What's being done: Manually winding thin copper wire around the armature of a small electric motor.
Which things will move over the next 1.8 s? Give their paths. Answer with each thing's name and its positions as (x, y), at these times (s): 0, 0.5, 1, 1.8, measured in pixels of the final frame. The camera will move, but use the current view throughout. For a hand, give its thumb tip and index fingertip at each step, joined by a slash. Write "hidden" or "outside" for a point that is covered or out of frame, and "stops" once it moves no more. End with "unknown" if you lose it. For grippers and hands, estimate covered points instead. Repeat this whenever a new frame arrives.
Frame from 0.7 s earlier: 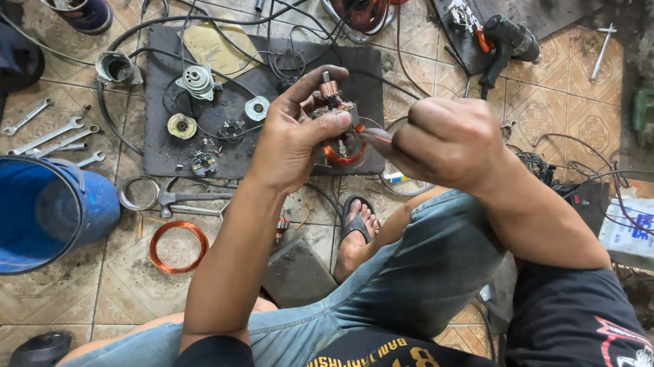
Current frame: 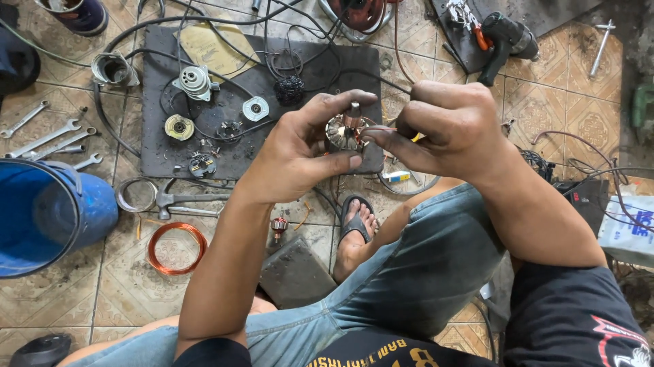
small motor armature: (348, 131) (336, 138) (333, 148) (344, 148)
thin copper winding wire: (378, 128) (365, 128) (370, 129) (382, 124)
left hand: (356, 168)/(369, 100) (361, 145)/(350, 117) (365, 166)/(351, 134) (331, 153)/(359, 114)
right hand: (375, 130)/(412, 135) (353, 134)/(396, 141) (370, 134)/(412, 143) (379, 130)/(417, 136)

